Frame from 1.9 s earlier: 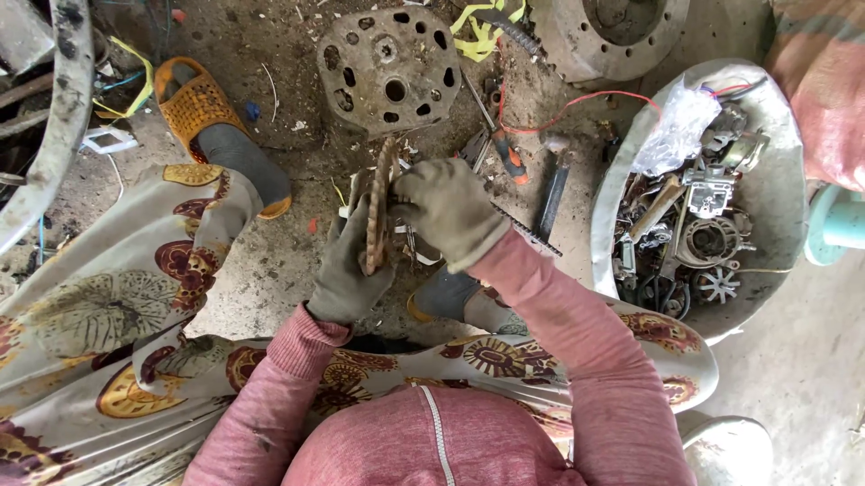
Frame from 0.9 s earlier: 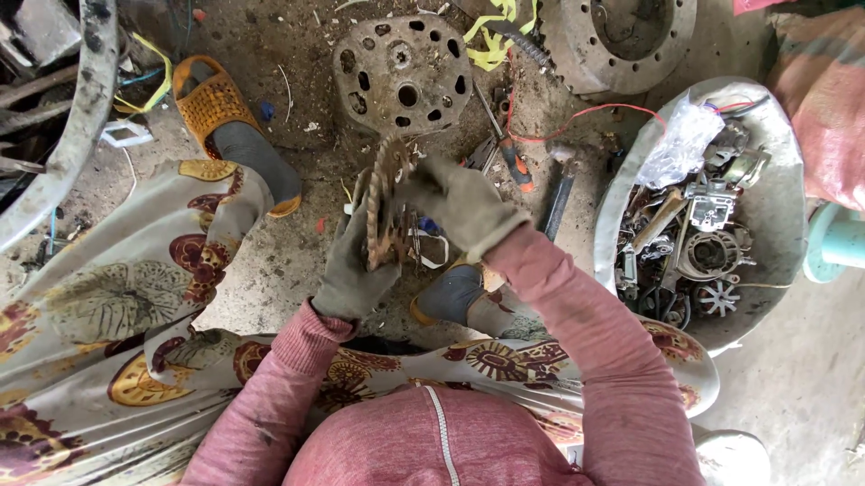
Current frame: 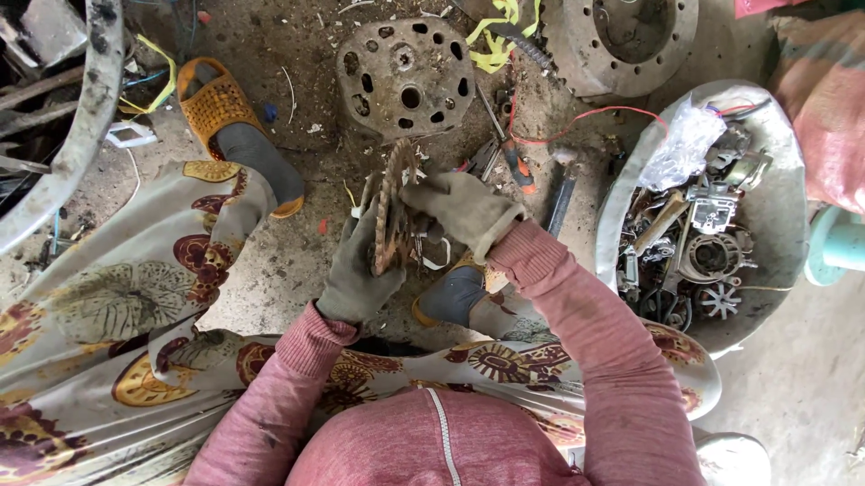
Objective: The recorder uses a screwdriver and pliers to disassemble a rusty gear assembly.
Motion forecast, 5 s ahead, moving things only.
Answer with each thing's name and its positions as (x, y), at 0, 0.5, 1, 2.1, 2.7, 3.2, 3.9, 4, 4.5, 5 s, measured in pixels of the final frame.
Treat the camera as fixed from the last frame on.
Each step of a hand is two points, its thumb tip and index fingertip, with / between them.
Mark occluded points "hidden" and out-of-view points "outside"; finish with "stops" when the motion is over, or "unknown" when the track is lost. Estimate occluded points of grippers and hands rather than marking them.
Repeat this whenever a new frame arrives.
right hand: (411, 191)/(412, 199) (407, 210)/(406, 206) (415, 208)/(414, 205) (404, 222)/(417, 180) (429, 222)/(420, 194) (399, 210)/(398, 176) (413, 220)/(407, 190) (411, 216)/(415, 190) (402, 217)/(410, 210) (408, 228)/(422, 207)

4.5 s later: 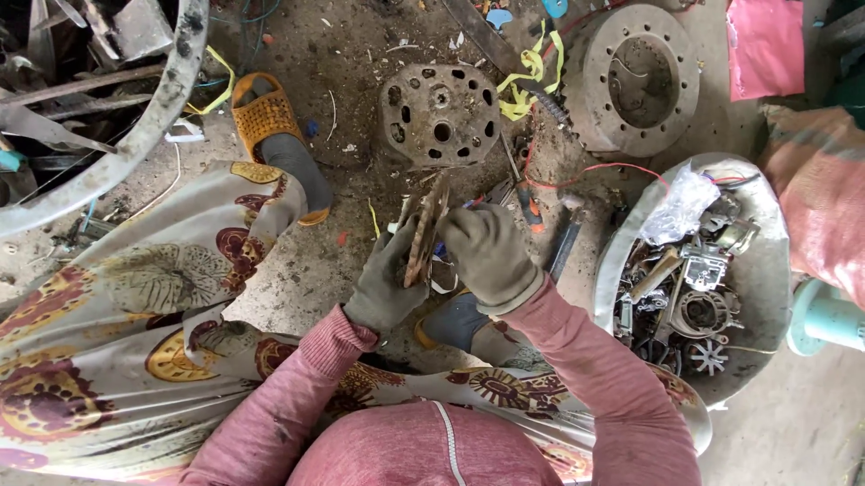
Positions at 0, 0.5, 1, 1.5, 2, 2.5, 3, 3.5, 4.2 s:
rusty toothed sprocket gear: (426, 229) (423, 229) (422, 228) (423, 227) (426, 226) (428, 229) (426, 228) (422, 226) (404, 217)
left hand: (424, 280)/(416, 217) (420, 284)/(414, 219) (421, 285)/(411, 215) (422, 283)/(410, 217) (424, 283)/(413, 218) (425, 287)/(416, 217) (421, 283)/(417, 216) (416, 278)/(407, 216) (411, 269)/(389, 221)
right hand: (439, 232)/(446, 226) (445, 242)/(458, 224) (439, 237)/(447, 212) (438, 243)/(447, 204) (443, 244)/(447, 213) (441, 244)/(452, 223) (448, 232)/(464, 226) (450, 233)/(464, 241) outside

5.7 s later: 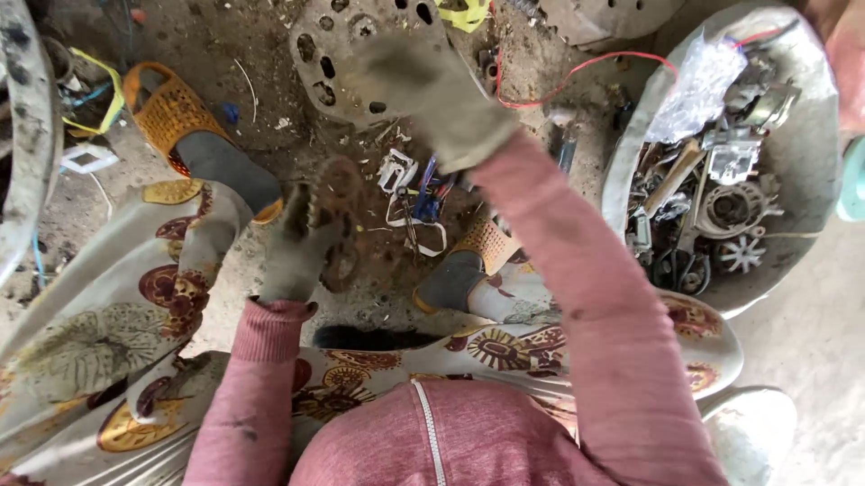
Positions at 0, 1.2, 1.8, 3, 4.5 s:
rusty toothed sprocket gear: (338, 223) (348, 201) (359, 219) (343, 193) (350, 221)
yellow-sleeved cable with blue connector: hidden hidden (398, 188) (296, 135) (296, 135)
left hand: (336, 228)/(320, 181) (301, 166)/(313, 167) (341, 203)/(320, 175) (330, 175)/(337, 169) (348, 234)/(342, 221)
right hand: (362, 113)/(353, 71) (418, 190)/(415, 175) (468, 226)/(465, 218) (445, 236)/(451, 221) (429, 217)/(434, 180)

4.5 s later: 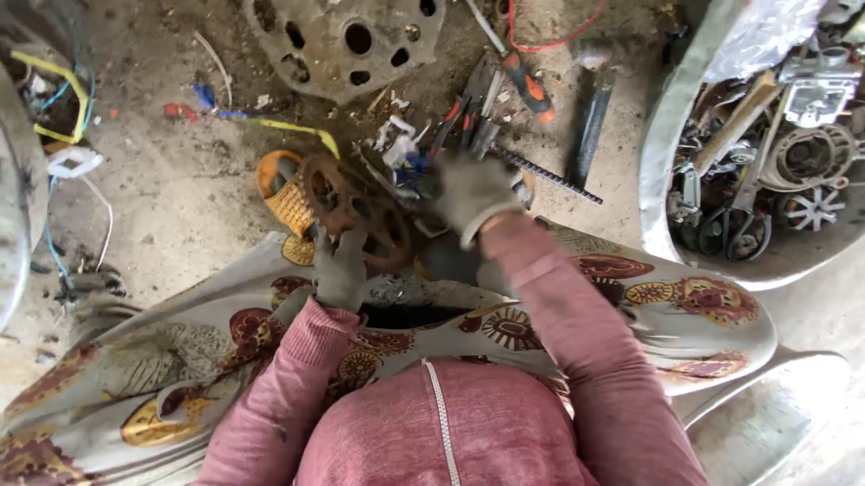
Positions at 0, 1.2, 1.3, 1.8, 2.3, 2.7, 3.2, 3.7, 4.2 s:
rusty toothed sprocket gear: (355, 213) (364, 221) (366, 222) (375, 215) (382, 218) (389, 210) (394, 212) (401, 205) (393, 203)
slim steel wrench: hidden (441, 149) (418, 166) (420, 237) (426, 227) (430, 233) (422, 237) (419, 229) (414, 235)
left hand: (354, 229)/(348, 213) (334, 234)/(335, 211) (344, 229)/(346, 210) (346, 230)/(345, 206) (347, 249)/(349, 225) (355, 242)/(356, 216) (370, 241)/(364, 212) (385, 225)/(390, 201) (371, 220)/(363, 194)
right hand: (441, 209)/(446, 160) (431, 181)/(441, 173) (433, 183)/(429, 179) (437, 255)/(448, 248) (440, 256)/(434, 240) (442, 271)/(440, 255) (445, 281)/(453, 250) (439, 270)/(464, 298) (445, 283)/(437, 247)

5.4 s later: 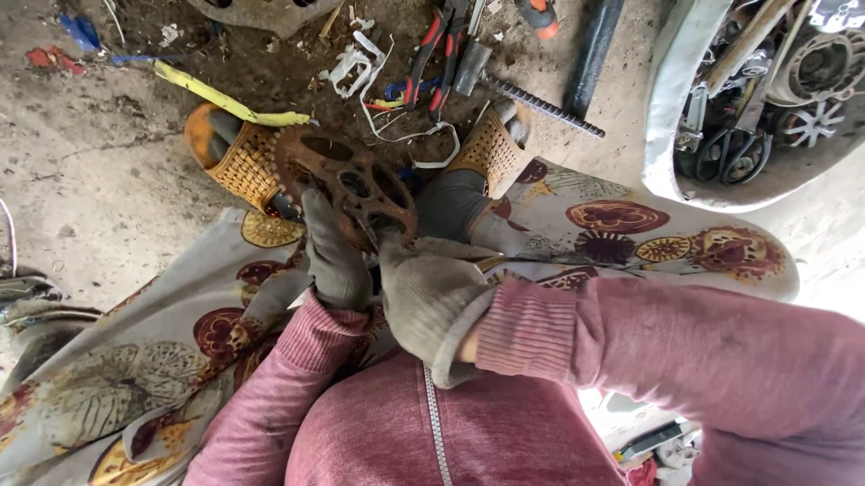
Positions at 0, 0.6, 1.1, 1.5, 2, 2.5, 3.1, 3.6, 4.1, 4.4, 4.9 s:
rusty toothed sprocket gear: (350, 185) (353, 190) (356, 189) (358, 182) (361, 189) (362, 192) (357, 198) (376, 188) (363, 183) (327, 135) (346, 178)
slim steel wrench: (373, 236) (396, 214) (390, 206) (375, 223) (379, 245) (384, 244) (405, 202) (367, 230) (368, 224) (369, 220) (370, 212)
left hand: (331, 219)/(316, 190) (317, 225)/(308, 190) (315, 236)/(317, 198) (342, 227)/(330, 188) (324, 209)/(355, 169) (336, 225)/(332, 189) (329, 246)/(324, 207) (353, 227)/(368, 211) (353, 221)/(345, 186) (375, 198)/(375, 165) (376, 165)/(377, 116)
right hand: (407, 306)/(402, 249) (443, 237)/(416, 199) (429, 253)/(419, 216) (396, 333)/(403, 298) (388, 332)/(383, 315) (381, 330)/(381, 333) (443, 256)/(407, 237) (421, 275)/(394, 248) (379, 282)/(356, 264) (313, 238)/(307, 206) (330, 319)/(339, 310)

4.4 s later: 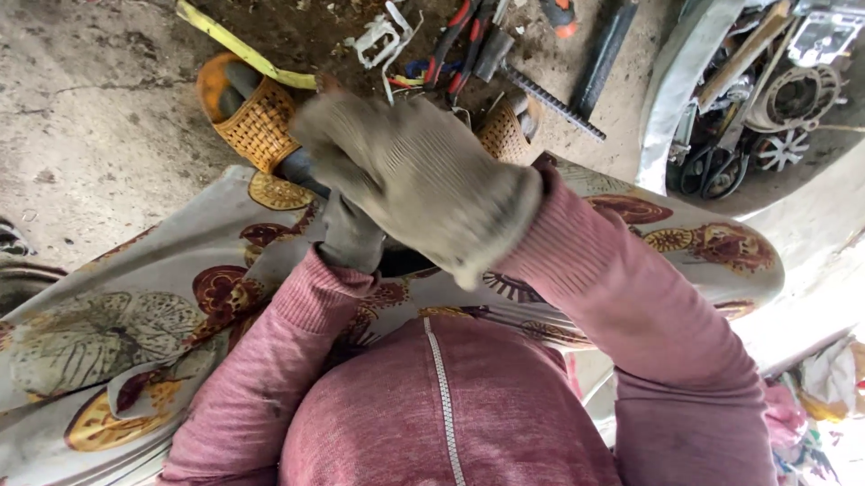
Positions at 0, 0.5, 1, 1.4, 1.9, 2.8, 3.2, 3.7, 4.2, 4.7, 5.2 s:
rusty toothed sprocket gear: (328, 86) (350, 123) (347, 160) (348, 155) (347, 157) (328, 137) (336, 143) (343, 148) (331, 153) (323, 150) (316, 145)
slim steel wrench: (374, 163) (377, 152) (382, 228) (385, 222) (378, 233) (388, 204) (434, 189) (405, 212) (391, 212) (381, 205) (385, 190)
left hand: (373, 159)/(374, 127) (384, 110)/(387, 63) (319, 182)/(314, 155) (293, 175)/(304, 116) (282, 165)/(313, 131) (272, 156)/(291, 126) (291, 152)/(314, 126) (340, 190)/(326, 161) (307, 189)/(313, 172) (308, 197)/(294, 172) (257, 157)/(287, 131)
right hand: (318, 167)/(314, 133) (325, 261)/(336, 252) (380, 322)/(359, 303) (396, 316)/(371, 295) (376, 328)/(363, 314) (398, 294)/(403, 282) (443, 227)/(440, 205) (427, 237)/(413, 234) (412, 244)/(407, 230) (405, 239)/(405, 206) (406, 210)/(399, 186)

